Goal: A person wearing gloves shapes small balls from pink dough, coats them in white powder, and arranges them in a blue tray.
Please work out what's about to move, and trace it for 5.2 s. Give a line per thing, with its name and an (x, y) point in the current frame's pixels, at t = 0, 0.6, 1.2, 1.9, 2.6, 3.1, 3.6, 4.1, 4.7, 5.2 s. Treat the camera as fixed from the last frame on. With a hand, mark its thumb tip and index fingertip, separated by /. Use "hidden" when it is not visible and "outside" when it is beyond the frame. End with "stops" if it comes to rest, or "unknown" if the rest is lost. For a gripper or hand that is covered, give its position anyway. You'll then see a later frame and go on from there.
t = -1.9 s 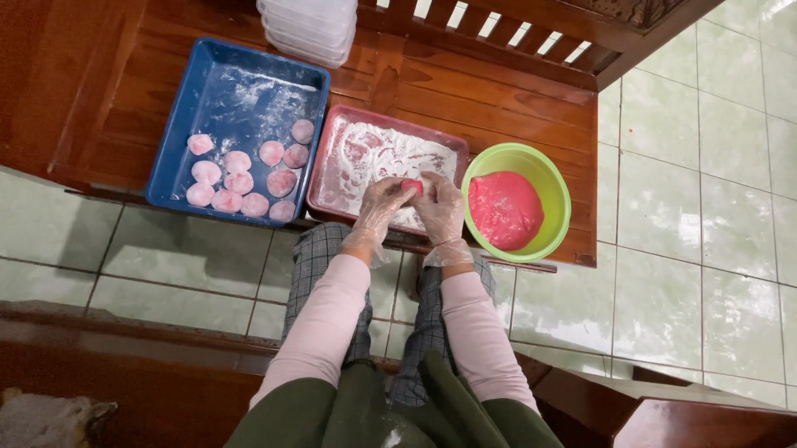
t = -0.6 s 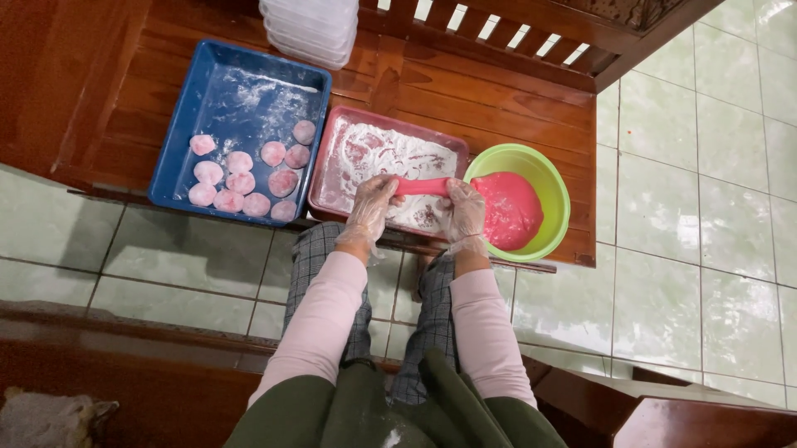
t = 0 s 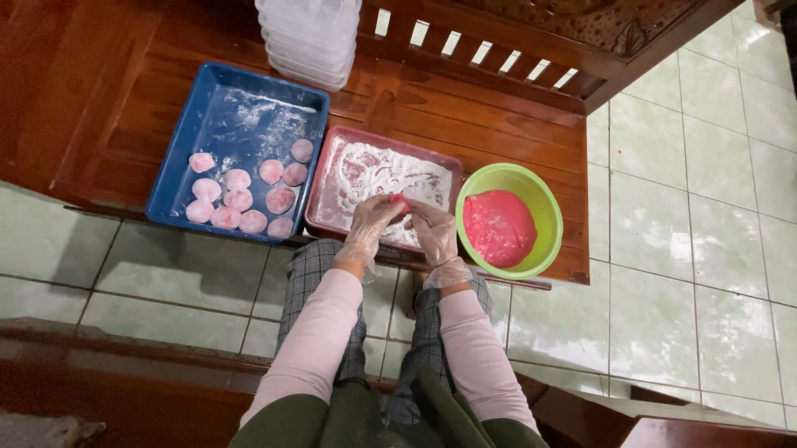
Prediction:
small pink dough ball: (398, 200) (402, 204) (407, 209) (406, 207) (414, 205) (406, 205) (401, 206) (411, 206) stops
left hand: (409, 199)/(400, 196) (400, 197)/(399, 195) (416, 212)/(409, 197) (395, 202)/(400, 205) (392, 196)/(392, 200) (405, 208)/(400, 207) (397, 197)/(395, 190) (417, 219)/(409, 196) (412, 209)/(409, 211) (404, 199)/(403, 207)
right hand: (412, 215)/(403, 199) (406, 207)/(420, 188) (407, 216)/(415, 193) (408, 209)/(410, 207) (429, 204)/(435, 205) (411, 216)/(409, 202) (389, 223)/(405, 199) (409, 213)/(413, 195) (400, 212)/(408, 192) (426, 201)/(429, 208)

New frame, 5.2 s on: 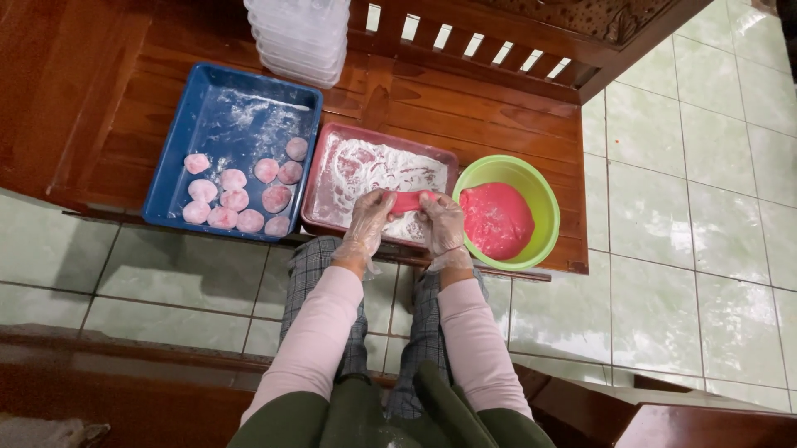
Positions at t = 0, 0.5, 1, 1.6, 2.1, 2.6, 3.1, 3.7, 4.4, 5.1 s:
small pink dough ball: (407, 202) (409, 197) (403, 196) (405, 201) (403, 202) (404, 198) (405, 197) (405, 199) (400, 204) (391, 195)
left hand: (398, 193)/(397, 201) (387, 189)/(388, 195) (392, 194)/(393, 206) (400, 197)/(400, 200) (402, 201)/(397, 202) (381, 191)/(385, 195) (379, 190)/(384, 196) (409, 206)/(402, 200) (394, 188)/(396, 195) (386, 187)/(389, 193)
right hand: (420, 194)/(423, 200) (435, 192)/(438, 196) (418, 199)/(418, 184) (397, 202)/(407, 185) (407, 198)/(408, 197) (423, 194)/(425, 194) (427, 194)/(429, 193) (400, 203)/(414, 186) (395, 210)/(403, 201) (392, 209)/(413, 176)

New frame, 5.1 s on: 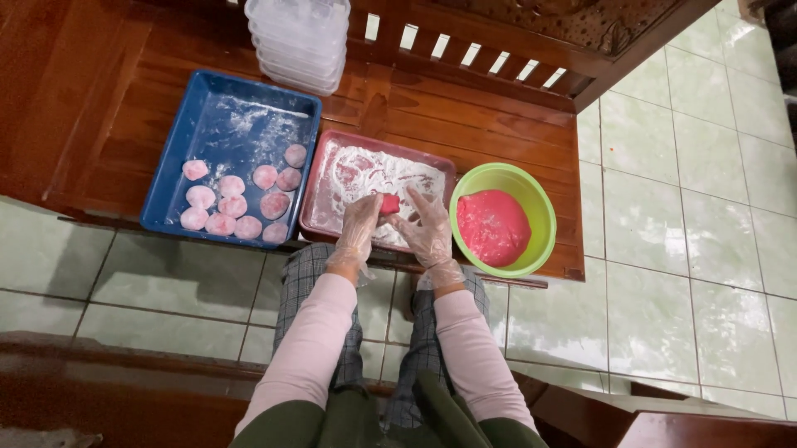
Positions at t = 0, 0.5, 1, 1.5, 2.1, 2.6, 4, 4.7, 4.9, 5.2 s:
small pink dough ball: (389, 204) (397, 209) (401, 211) (393, 215) (395, 214) (386, 214) (407, 211) (386, 210) stops
left hand: (384, 196)/(387, 203) (399, 204)/(398, 204) (401, 208)/(398, 202) (397, 204)/(399, 200) (383, 196)/(397, 197) (387, 203)/(392, 196) (385, 199)/(410, 208) (380, 192)/(389, 194) (388, 200)/(395, 196) (384, 197)/(386, 213)
right hand: (390, 219)/(411, 186) (388, 223)/(403, 200) (395, 216)/(399, 201) (397, 213)/(404, 200) (388, 220)/(396, 209) (410, 207)/(415, 197) (417, 207)/(421, 191) (388, 219)/(394, 207) (396, 217)/(397, 203) (386, 223)/(389, 206)

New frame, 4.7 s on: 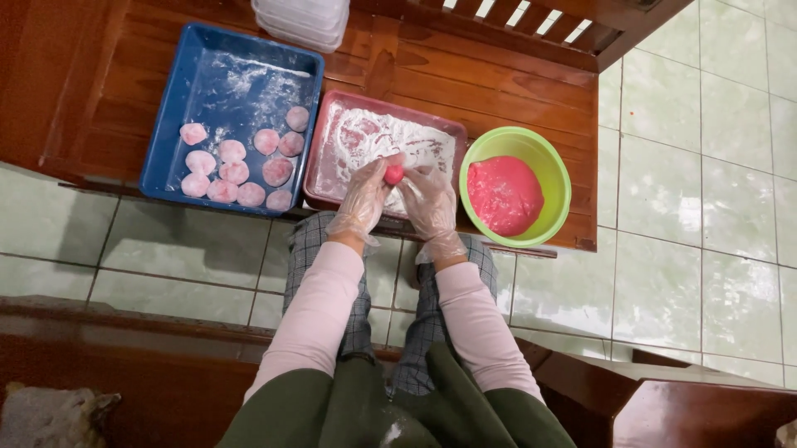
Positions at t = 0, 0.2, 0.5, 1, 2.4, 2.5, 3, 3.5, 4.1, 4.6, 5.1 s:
small pink dough ball: (394, 174) (396, 178) (393, 181) (395, 184) (402, 183) (397, 179) (413, 175) (389, 177) (399, 177) (394, 184) (386, 177)
left hand: (387, 154)/(397, 156) (395, 163)/(403, 159) (392, 160)/(393, 178) (400, 165)/(398, 182) (391, 158)/(411, 169) (382, 155)/(409, 163) (389, 162)/(409, 168) (384, 161)/(396, 155) (389, 159)/(405, 160) (394, 166)/(401, 166) (371, 155)/(392, 158)
right hand: (395, 184)/(401, 171) (404, 181)/(405, 166) (394, 188)/(396, 169) (398, 180)/(405, 181) (413, 171)/(421, 161) (404, 175)/(419, 157) (422, 172)/(417, 167) (407, 172)/(414, 160) (393, 176)/(401, 165) (429, 163)/(430, 154) (396, 182)/(407, 164)

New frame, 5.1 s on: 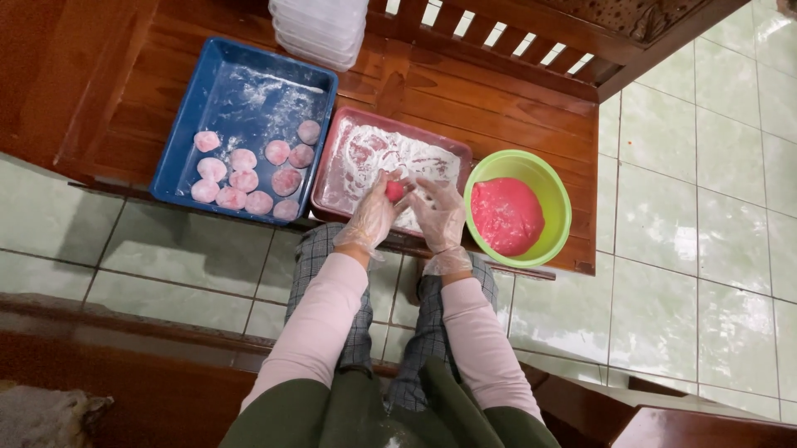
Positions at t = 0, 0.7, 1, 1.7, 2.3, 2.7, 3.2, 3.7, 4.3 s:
small pink dough ball: (395, 190) (397, 193) (390, 191) (407, 196) (410, 200) (420, 194) (416, 182) (440, 195) (427, 171)
left hand: (381, 169)/(401, 172) (387, 172)/(406, 180) (375, 171)/(398, 178) (401, 178)/(411, 185) (405, 175)/(412, 183) (405, 179)/(415, 184) (416, 172)/(421, 166) (391, 160)/(396, 154) (362, 156)/(369, 151)
right hand: (405, 196)/(416, 179) (420, 187)/(413, 185) (426, 186)/(423, 179) (407, 195)/(407, 183) (402, 199)/(402, 186) (416, 187)/(423, 175) (433, 184)/(442, 171) (437, 187)/(440, 179) (432, 181)/(430, 155)

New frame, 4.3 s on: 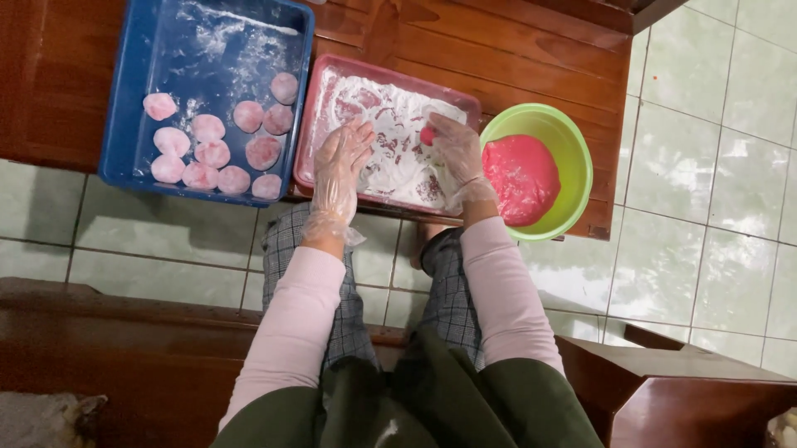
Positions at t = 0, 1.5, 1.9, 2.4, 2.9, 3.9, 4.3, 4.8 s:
small pink dough ball: (428, 134) (409, 175) (396, 170) (396, 162) (405, 166) (398, 170) (399, 169) (429, 142)
left hand: (348, 129)/(357, 118) (353, 130)/(360, 124) (360, 128)/(367, 120) (357, 127)/(363, 120) (356, 128)/(362, 122) (355, 131)/(360, 123) (356, 131)/(361, 125) (399, 125)/(410, 115)
right hand: (434, 146)/(432, 114) (417, 168)/(412, 167) (406, 165)/(396, 156) (396, 175)/(390, 162) (400, 167)/(403, 164) (398, 160)/(404, 159) (398, 191)/(395, 173) (436, 139)/(435, 128)

